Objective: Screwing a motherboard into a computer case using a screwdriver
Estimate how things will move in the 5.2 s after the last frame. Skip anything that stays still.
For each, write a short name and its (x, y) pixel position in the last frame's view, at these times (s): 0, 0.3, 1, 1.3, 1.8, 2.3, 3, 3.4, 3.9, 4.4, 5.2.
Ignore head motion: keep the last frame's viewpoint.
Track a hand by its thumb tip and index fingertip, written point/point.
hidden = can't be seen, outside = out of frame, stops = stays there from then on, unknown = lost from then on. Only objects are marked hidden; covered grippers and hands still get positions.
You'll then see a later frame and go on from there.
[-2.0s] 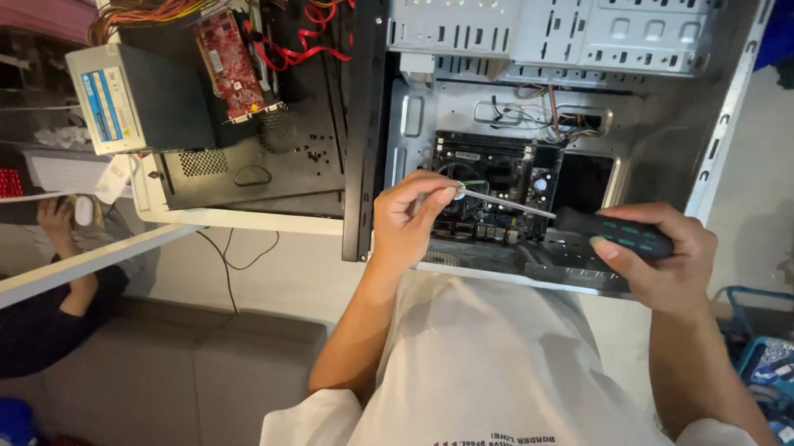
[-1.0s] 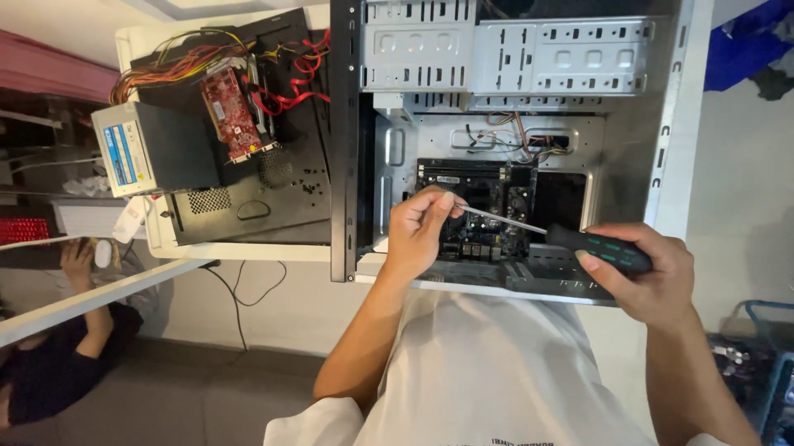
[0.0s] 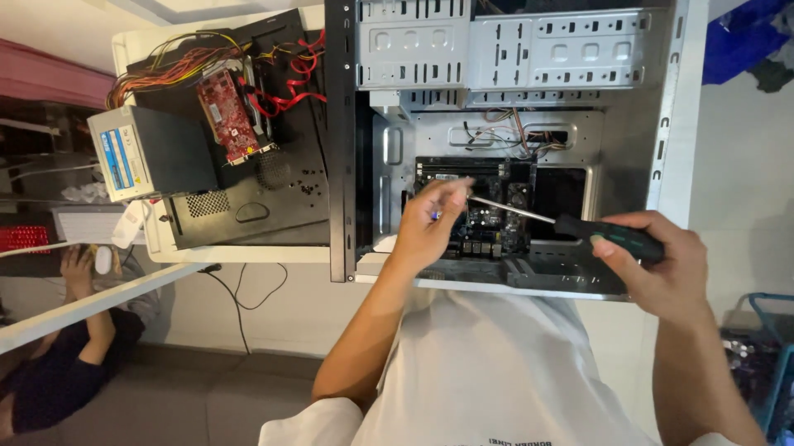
black and green screwdriver: (569, 225) (573, 235) (539, 248) (539, 250) (525, 251) (528, 254) (527, 261) (519, 257) (520, 249) stops
left hand: (462, 195)/(473, 183) (452, 202)/(439, 174) (458, 218)/(446, 187) (459, 217)/(447, 187) (485, 171)/(474, 148) (483, 172)/(471, 150) (488, 173)/(476, 149) stops
right hand: (600, 243)/(608, 227) (593, 252)/(605, 234) (538, 262)/(559, 247) (535, 264)/(560, 251) (524, 268)/(539, 246) (522, 270)/(551, 256) (532, 283)/(547, 262) (529, 280)/(538, 264) (521, 263)/(539, 247) (526, 269)/(534, 255) (525, 274)/(534, 251)

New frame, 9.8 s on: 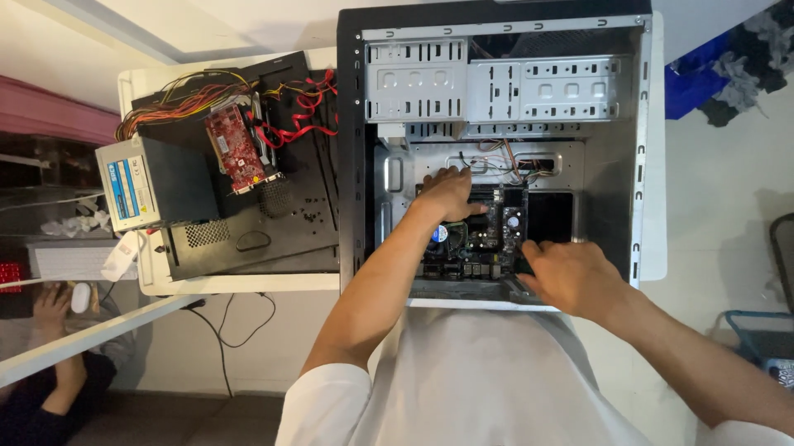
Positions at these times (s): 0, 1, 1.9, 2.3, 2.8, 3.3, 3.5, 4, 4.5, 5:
right hand: (530, 280)/(533, 254) (529, 281)/(531, 255) (534, 283)/(535, 255) (535, 283)/(534, 257) (530, 277)/(538, 256) (532, 280)/(544, 263) (544, 290)/(548, 272) (531, 278)/(532, 255) (533, 280)/(529, 259) (530, 286)/(530, 261)

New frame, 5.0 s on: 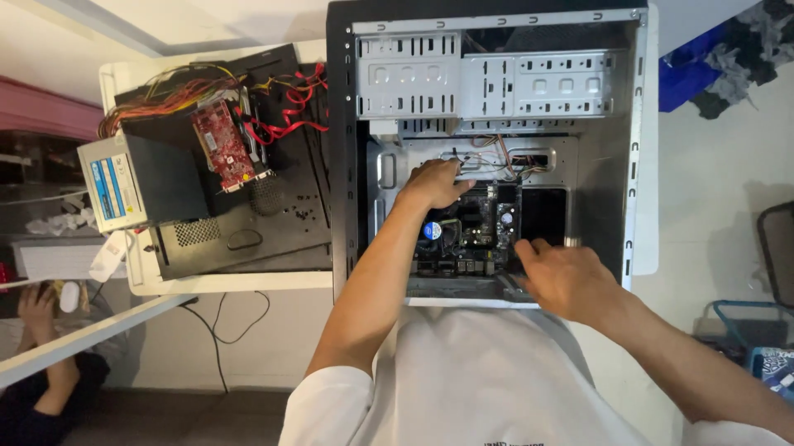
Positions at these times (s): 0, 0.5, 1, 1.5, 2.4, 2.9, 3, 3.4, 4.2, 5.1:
left hand: (472, 185)/(458, 179) (476, 185)/(463, 180) (489, 192)/(472, 177) (486, 191)/(470, 171) (487, 187)/(469, 170) (488, 192)/(472, 175) (489, 193)/(471, 173) stops
right hand: (528, 284)/(528, 259) (530, 287)/(530, 263) (514, 276)/(509, 248) (521, 277)/(525, 246) (520, 277)/(524, 246) (518, 282)/(518, 249) (517, 281)/(515, 245) (516, 267)/(521, 234) (522, 281)/(521, 254) (512, 280)/(526, 261)

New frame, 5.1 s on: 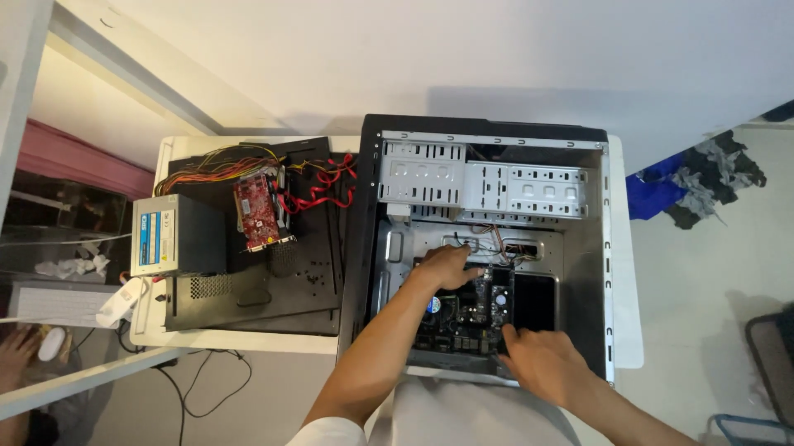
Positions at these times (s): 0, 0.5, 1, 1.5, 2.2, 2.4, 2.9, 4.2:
left hand: (483, 272)/(469, 252) (483, 270)/(468, 249) (486, 291)/(469, 245) (479, 337)/(498, 263) (475, 335)/(498, 262) (474, 334)/(495, 261) (487, 294)/(475, 244) (485, 282)/(470, 235)
right hand: (503, 360)/(515, 342) (538, 368)/(512, 342) (527, 371)/(522, 354) (540, 364)/(519, 349) (522, 364)/(505, 350) (517, 369)/(506, 355) (520, 370)/(516, 360) (513, 374)/(531, 361)

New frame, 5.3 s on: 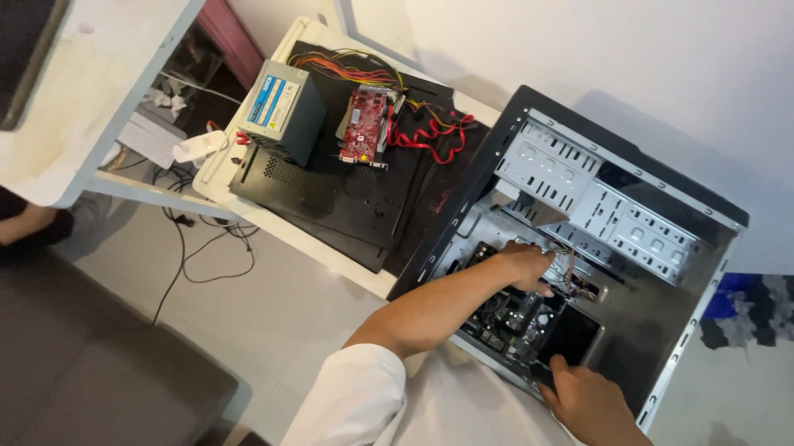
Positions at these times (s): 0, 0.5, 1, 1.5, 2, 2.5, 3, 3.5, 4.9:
black and green screwdriver: (542, 373) (539, 372) (540, 372) (600, 365) (637, 351) stops
left hand: (550, 299)/(555, 250) (551, 299)/(555, 258) (553, 299)/(556, 259) (460, 187)/(463, 174) (378, 237)/(369, 225) (374, 226)/(374, 229) (370, 227)/(370, 230) (387, 226)/(379, 221) (380, 220)/(372, 225)
right hand: (538, 390)/(556, 380) (539, 390)/(554, 385) (536, 387)/(555, 383) (603, 374)/(618, 373) (677, 336)/(675, 362) (674, 339)/(671, 363) (667, 338)/(669, 364) (671, 339)/(671, 356) (666, 343)/(667, 361)

